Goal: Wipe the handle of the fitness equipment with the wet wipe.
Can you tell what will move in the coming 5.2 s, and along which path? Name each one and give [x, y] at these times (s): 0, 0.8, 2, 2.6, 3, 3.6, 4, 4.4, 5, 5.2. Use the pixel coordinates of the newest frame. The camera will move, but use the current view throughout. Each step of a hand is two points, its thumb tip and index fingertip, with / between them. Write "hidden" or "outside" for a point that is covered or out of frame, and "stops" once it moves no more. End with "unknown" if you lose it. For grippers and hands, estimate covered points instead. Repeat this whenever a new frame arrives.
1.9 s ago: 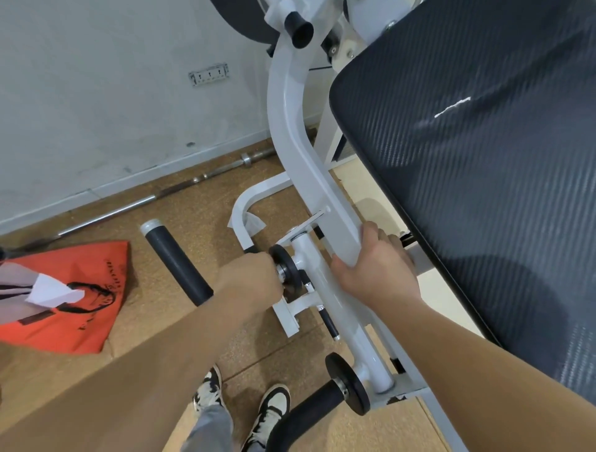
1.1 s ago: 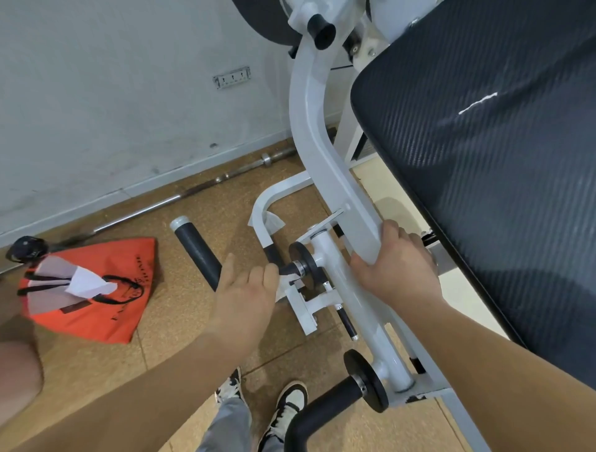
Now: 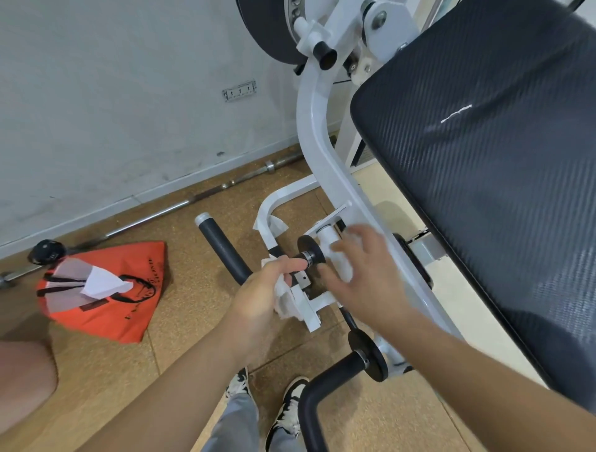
white wet wipe: [284, 296] [293, 294] [291, 296] [266, 298] [269, 297] [274, 295] [277, 294] [271, 295] [261, 295] [257, 296]
left hand: [299, 261]/[311, 261] [270, 261]/[291, 277] [276, 285]/[273, 269] [274, 292]/[271, 284] [271, 283]/[277, 269] [287, 279]/[288, 266] [287, 278]/[286, 275] [257, 276]/[281, 240] [254, 284]/[268, 256] [264, 284]/[267, 281]
right hand: [324, 264]/[335, 254] [313, 286]/[325, 294] [289, 310]/[294, 300] [365, 268]/[393, 234] [365, 267]/[388, 239] [369, 269]/[388, 236] stops

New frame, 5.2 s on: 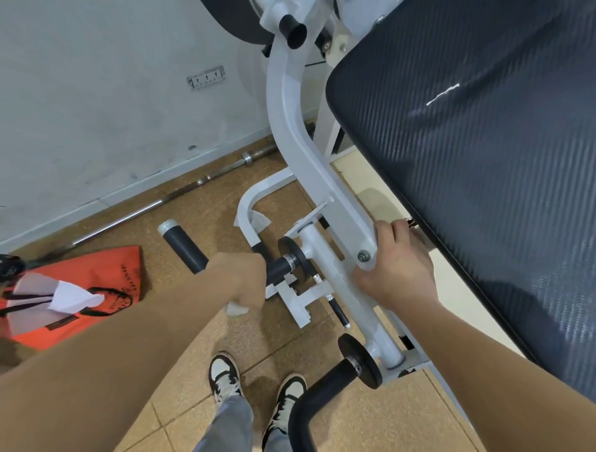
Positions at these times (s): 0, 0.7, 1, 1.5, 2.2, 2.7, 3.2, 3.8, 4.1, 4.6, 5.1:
white wet wipe: [237, 308] [226, 311] [238, 267] hidden hidden hidden hidden [162, 255] [176, 265] [202, 284] [287, 282]
left hand: [243, 294]/[246, 291] [241, 291]/[243, 286] [214, 307]/[252, 261] [217, 285]/[225, 283] [174, 253]/[197, 255] [190, 254]/[194, 252] [180, 255]/[178, 254] [174, 264]/[176, 258] [187, 253]/[200, 251] [216, 260]/[230, 267] [297, 296]/[288, 254]
right hand: [355, 268]/[374, 229] [348, 267]/[373, 230] [341, 256]/[379, 232] [337, 251]/[374, 232] [340, 253]/[374, 232] [339, 253]/[376, 234] [340, 252]/[376, 234] [340, 253]/[375, 233] [340, 254]/[375, 233] [340, 253]/[371, 228] [344, 255]/[375, 217]

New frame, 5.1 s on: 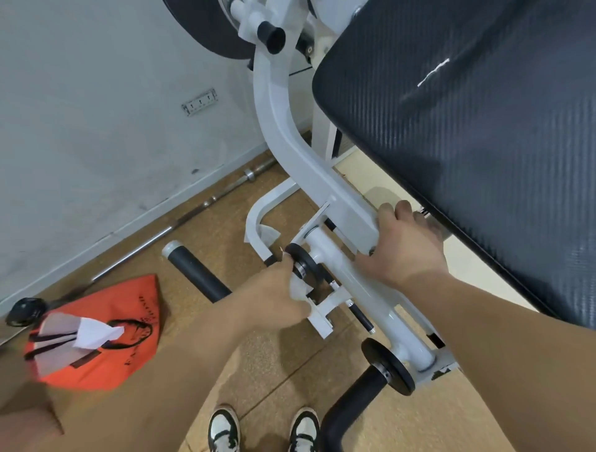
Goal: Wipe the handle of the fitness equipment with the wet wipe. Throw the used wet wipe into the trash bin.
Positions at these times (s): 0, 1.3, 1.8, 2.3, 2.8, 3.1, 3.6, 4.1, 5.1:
white wet wipe: [299, 290] [225, 306] [139, 249] [37, 427] outside outside outside hidden hidden
left hand: [311, 303]/[297, 261] [196, 273]/[202, 274] [106, 248]/[110, 240] outside outside outside outside outside unknown
right hand: [355, 254]/[382, 211] [351, 253]/[391, 226] [196, 297]/[218, 283] outside/[59, 437] outside outside outside outside unknown

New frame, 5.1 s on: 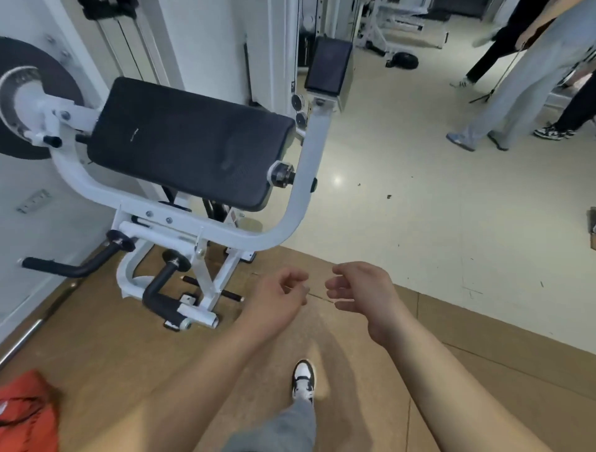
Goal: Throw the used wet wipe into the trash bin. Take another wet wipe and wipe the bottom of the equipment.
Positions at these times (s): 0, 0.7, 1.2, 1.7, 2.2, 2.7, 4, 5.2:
left hand: [306, 284]/[310, 278] [386, 137]/[386, 135] [353, 101]/[352, 98] [307, 101]/[304, 97] [266, 124]/[262, 121] [250, 151]/[249, 155] [250, 155]/[253, 156] [250, 150]/[254, 151]
right hand: [343, 272]/[333, 274] [411, 126]/[405, 130] [368, 96]/[363, 100] [308, 92]/[307, 97] [265, 120]/[268, 120] [253, 149]/[257, 154] [249, 152]/[256, 163] [250, 154]/[256, 162]

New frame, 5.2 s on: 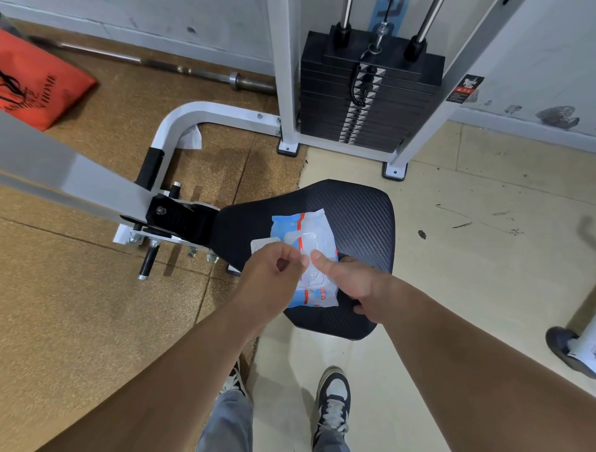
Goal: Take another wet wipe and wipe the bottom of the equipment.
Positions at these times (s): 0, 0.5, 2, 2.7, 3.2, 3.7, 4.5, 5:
left hand: [302, 254]/[304, 265] [306, 260]/[291, 248] [250, 196]/[260, 223] unknown

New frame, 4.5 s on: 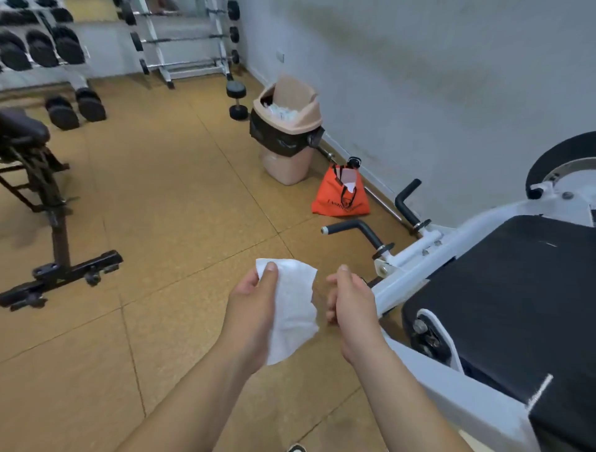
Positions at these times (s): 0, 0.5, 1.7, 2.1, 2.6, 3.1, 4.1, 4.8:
white wet wipe: [290, 306] [290, 165] [361, 205] [356, 251] [355, 286] [355, 314] [347, 304] [345, 304]
left hand: [274, 265]/[289, 274] [297, 154]/[300, 159] [359, 195]/[367, 197] [366, 241]/[370, 247] [358, 280]/[364, 284] [356, 305]/[360, 306] [352, 307]/[368, 298] [351, 308]/[368, 300]
right hand: [341, 269]/[324, 287] [308, 170]/[299, 175] [365, 211]/[364, 214] [364, 255]/[363, 257] [356, 287]/[358, 284] [363, 318]/[363, 319] [363, 324]/[361, 330] [361, 328]/[360, 330]

